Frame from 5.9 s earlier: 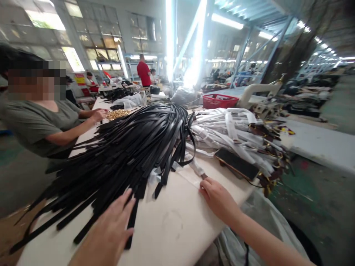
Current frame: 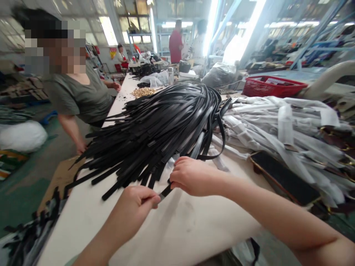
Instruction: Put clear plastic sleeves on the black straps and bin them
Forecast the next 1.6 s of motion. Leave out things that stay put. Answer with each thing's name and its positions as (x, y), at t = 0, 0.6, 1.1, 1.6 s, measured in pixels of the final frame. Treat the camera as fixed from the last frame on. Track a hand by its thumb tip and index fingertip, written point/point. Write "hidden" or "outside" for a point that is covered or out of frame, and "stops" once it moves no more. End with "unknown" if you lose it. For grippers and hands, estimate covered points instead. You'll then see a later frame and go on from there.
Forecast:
black strap: (186, 164) (132, 251) outside (129, 257)
clear plastic sleeve: (158, 198) outside outside outside
left hand: (158, 196)/(158, 209) outside outside outside
right hand: (170, 188)/(177, 188) (134, 264)/(148, 245) outside/(153, 252) (138, 246)/(154, 237)

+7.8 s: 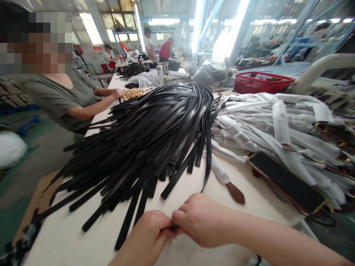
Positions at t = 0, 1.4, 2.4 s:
black strap: (207, 174) outside hidden
clear plastic sleeve: (171, 231) outside hidden
left hand: (169, 230)/(170, 246) outside unknown
right hand: (179, 231)/(181, 226) outside unknown

